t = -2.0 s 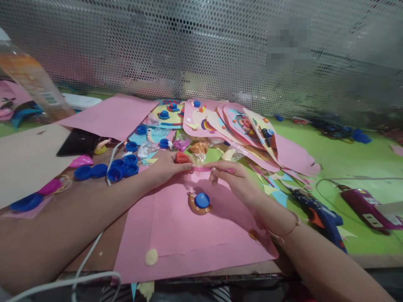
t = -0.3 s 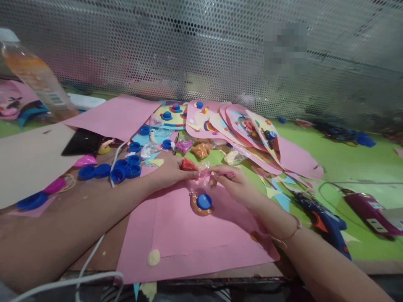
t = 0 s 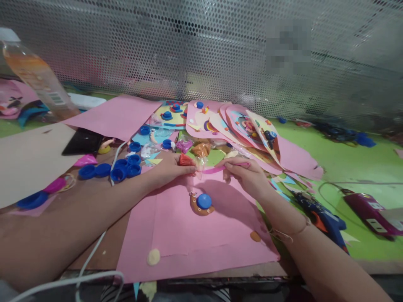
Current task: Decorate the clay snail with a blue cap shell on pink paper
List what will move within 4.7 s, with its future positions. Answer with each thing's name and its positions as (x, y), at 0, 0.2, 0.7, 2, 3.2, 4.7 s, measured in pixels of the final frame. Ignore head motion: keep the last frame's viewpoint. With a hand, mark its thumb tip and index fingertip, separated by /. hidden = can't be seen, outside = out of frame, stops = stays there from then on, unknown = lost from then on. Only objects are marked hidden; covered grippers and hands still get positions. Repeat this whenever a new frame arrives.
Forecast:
red clay in clear plastic bag: (186, 160) (186, 159) (190, 162) stops
pink plastic sculpting tool: (227, 167) (225, 168) (222, 166) (229, 165) (215, 175) (221, 166)
left hand: (198, 170)/(191, 175) (197, 168)/(193, 172) (198, 168)/(196, 163) (199, 166)/(197, 166) (206, 178)/(204, 178) (196, 170)/(197, 166)
right hand: (222, 166)/(216, 170) (221, 166)/(217, 170) (219, 166)/(211, 168) (226, 163)/(220, 166) (212, 178)/(204, 181) (216, 164)/(211, 165)

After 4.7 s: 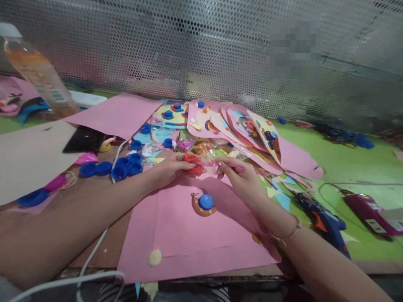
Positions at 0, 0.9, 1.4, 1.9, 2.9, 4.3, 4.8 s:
left hand: (198, 169)/(199, 164) (195, 163)/(197, 160) (195, 164)/(198, 160) (195, 163)/(197, 160) (201, 164)/(200, 166) (204, 172)/(196, 171) (202, 174)/(195, 172)
right hand: (218, 163)/(213, 164) (224, 161)/(216, 160) (222, 164)/(214, 163) (222, 162)/(215, 163) (217, 171)/(210, 176) (212, 171)/(210, 173) (214, 170)/(209, 172)

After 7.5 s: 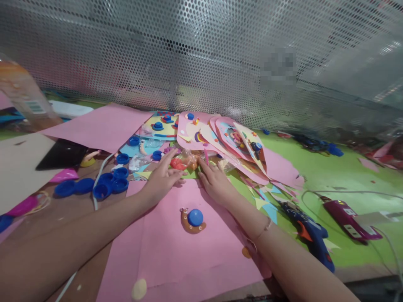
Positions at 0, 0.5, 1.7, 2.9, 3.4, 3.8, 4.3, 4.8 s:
red clay in clear plastic bag: (178, 164) (176, 160) (163, 167) stops
pink plastic sculpting tool: (207, 159) (208, 159) (215, 161) (206, 168) (216, 164) stops
brown clay in clear plastic bag: (191, 160) (191, 160) (185, 174) (187, 180) (186, 178) (190, 183) (188, 181) (190, 184)
left hand: (185, 171)/(177, 149) (186, 170)/(182, 146) (185, 185)/(194, 172) (191, 188)/(194, 181) (189, 189)/(193, 182) (195, 191)/(188, 193) (192, 182)/(189, 189) (195, 182)/(183, 191)
right hand: (200, 172)/(197, 160) (203, 170)/(199, 159) (207, 177)/(195, 168) (194, 190)/(186, 191) (204, 184)/(195, 187) (199, 188)/(197, 191) (199, 185)/(193, 187) (200, 185)/(199, 192)

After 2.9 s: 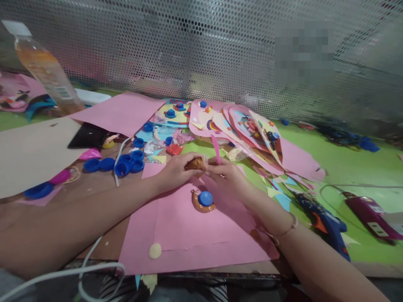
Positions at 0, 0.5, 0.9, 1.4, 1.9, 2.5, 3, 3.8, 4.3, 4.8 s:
pink plastic sculpting tool: (217, 151) (227, 148) (227, 150) (226, 149) (225, 147) (222, 147) (224, 149) (222, 149) (221, 150) (224, 147)
brown clay in clear plastic bag: (196, 164) (197, 162) (200, 166) (198, 164) (199, 168) (201, 168) (200, 169) (197, 163) (191, 155) (200, 169)
left hand: (200, 171)/(204, 164) (199, 171)/(203, 165) (205, 173)/(198, 175) (202, 164)/(199, 171) (205, 164)/(193, 173) (205, 165)/(195, 175) (205, 165)/(194, 174) (202, 157)/(198, 165) (196, 146)/(195, 152) (209, 166)/(201, 173)
right hand: (204, 172)/(195, 173) (214, 167)/(204, 169) (208, 171)/(207, 174) (209, 168)/(202, 170) (210, 167)/(208, 174) (210, 164)/(212, 175) (211, 163)/(212, 171) (215, 157)/(215, 167) stops

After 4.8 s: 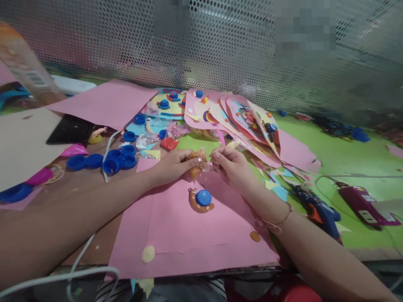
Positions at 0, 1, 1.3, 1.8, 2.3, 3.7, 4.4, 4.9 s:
pink plastic sculpting tool: (222, 140) (236, 136) (228, 139) (220, 143) (236, 136) (244, 133) (243, 145) (233, 151)
brown clay in clear plastic bag: (196, 164) (196, 161) (190, 152) (189, 152) (188, 150) (180, 145) stops
left hand: (206, 161)/(198, 169) (204, 155)/(200, 164) (196, 140)/(196, 149) (196, 139)/(195, 149) (196, 137)/(196, 149) (187, 130)/(186, 141) (186, 135)/(188, 144) (188, 134)/(188, 144)
right hand: (210, 152)/(212, 160) (213, 152)/(218, 162) (214, 153)/(217, 157) (206, 166)/(208, 164) (223, 149)/(226, 160) (231, 156)/(225, 156) (237, 163)/(229, 162) (232, 169)/(224, 164)

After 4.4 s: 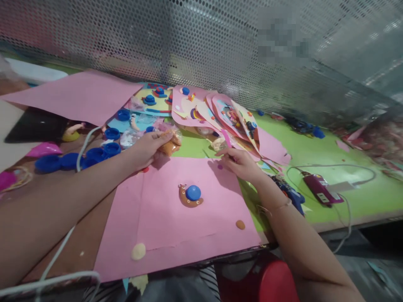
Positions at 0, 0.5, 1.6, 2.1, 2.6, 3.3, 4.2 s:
pink plastic sculpting tool: (228, 143) (219, 148) (222, 144) (222, 147) stops

